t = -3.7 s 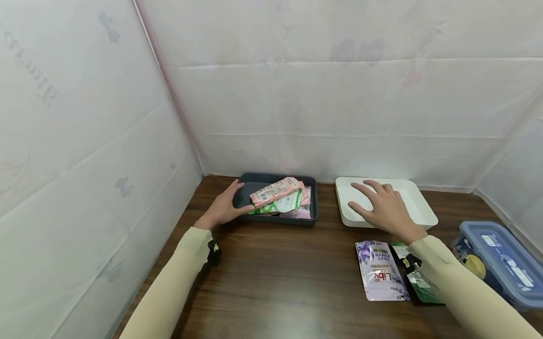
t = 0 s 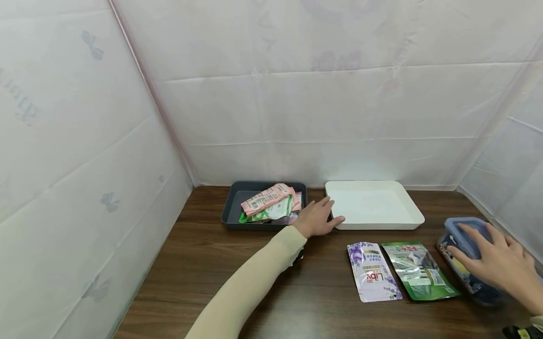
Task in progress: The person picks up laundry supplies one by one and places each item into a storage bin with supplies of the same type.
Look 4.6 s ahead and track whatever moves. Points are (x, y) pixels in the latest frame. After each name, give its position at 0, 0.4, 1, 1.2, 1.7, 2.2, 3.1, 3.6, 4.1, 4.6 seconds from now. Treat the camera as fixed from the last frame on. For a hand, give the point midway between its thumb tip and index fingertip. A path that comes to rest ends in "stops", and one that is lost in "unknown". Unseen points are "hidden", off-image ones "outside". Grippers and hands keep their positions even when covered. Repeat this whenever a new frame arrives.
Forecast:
right hand: (453, 235) (460, 237) (458, 235) (459, 236) (460, 235) (461, 235) (464, 236) (468, 235) (471, 236) (474, 232)

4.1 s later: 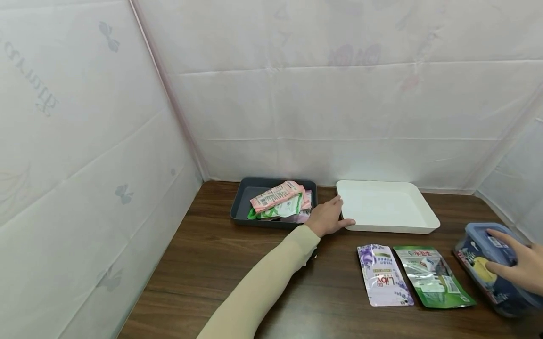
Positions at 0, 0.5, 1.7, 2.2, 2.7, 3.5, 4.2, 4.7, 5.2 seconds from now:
blue-lidded laundry pod box: (498, 269) (501, 267) hidden (488, 235) (478, 223) (455, 206) (436, 196) (430, 193) (423, 191)

